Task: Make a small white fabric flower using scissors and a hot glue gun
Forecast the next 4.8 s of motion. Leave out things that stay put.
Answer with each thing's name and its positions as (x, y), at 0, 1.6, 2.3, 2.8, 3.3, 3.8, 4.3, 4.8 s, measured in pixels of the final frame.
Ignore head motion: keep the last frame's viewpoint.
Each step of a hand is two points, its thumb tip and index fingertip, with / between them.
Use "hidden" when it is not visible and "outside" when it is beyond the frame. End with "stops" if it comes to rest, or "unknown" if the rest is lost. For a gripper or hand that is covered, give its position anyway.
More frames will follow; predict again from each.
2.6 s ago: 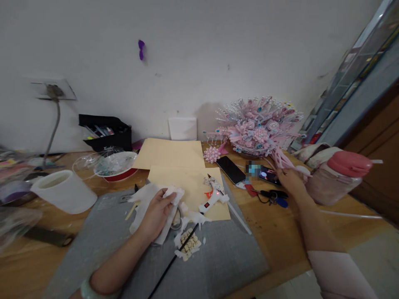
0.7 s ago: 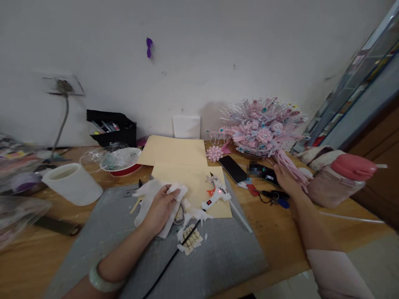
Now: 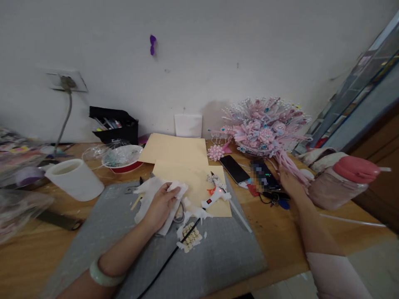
small white fabric piece: hidden hidden (185, 199) (194, 201) (195, 197) (195, 195) (195, 204) (194, 203)
left hand: (182, 188)/(176, 185) (181, 189)/(177, 185) (183, 194)/(183, 188) (194, 204)/(194, 200) (196, 205)/(191, 203) (191, 202)/(185, 204) (192, 204)/(198, 196) (195, 208)/(197, 195)

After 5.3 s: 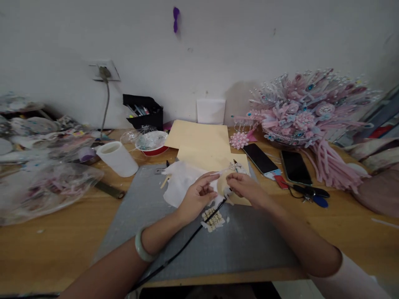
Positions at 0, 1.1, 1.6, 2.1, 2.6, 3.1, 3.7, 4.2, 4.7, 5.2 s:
left hand: (218, 195)/(221, 178) (221, 198)/(224, 180) (221, 197)/(222, 178) (221, 197)/(220, 176) (219, 198)/(220, 175) (220, 198)/(221, 175) (220, 198)/(221, 175) (220, 199)/(220, 175) (222, 200)/(222, 175) (223, 201)/(224, 175)
right hand: (224, 184)/(226, 188) (225, 187)/(227, 191) (227, 184)/(230, 187) (226, 183)/(233, 188) (222, 191)/(226, 194) (224, 186)/(228, 190) (224, 187)/(226, 191) (223, 188)/(224, 193) (220, 194)/(223, 198) (223, 194)/(224, 197)

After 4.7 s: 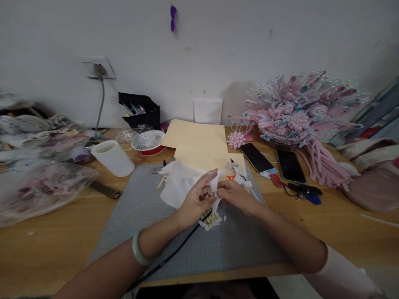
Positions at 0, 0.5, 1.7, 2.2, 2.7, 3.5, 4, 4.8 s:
small white fabric piece: (215, 188) (217, 188) (218, 187) (216, 187) (217, 190) (218, 199) (216, 193) (216, 192)
left hand: (219, 198)/(219, 173) (220, 199)/(221, 173) (220, 201)/(219, 173) (218, 200)/(219, 173) (219, 196)/(216, 173) (215, 192)/(226, 191) (213, 189)/(218, 181) (214, 190)/(220, 181)
right hand: (217, 192)/(220, 196) (220, 193)/(221, 195) (224, 183)/(224, 186) (225, 180)/(228, 186) (219, 191)/(221, 193) (216, 196)/(218, 199) (216, 193)/(219, 195) (219, 189)/(220, 191)

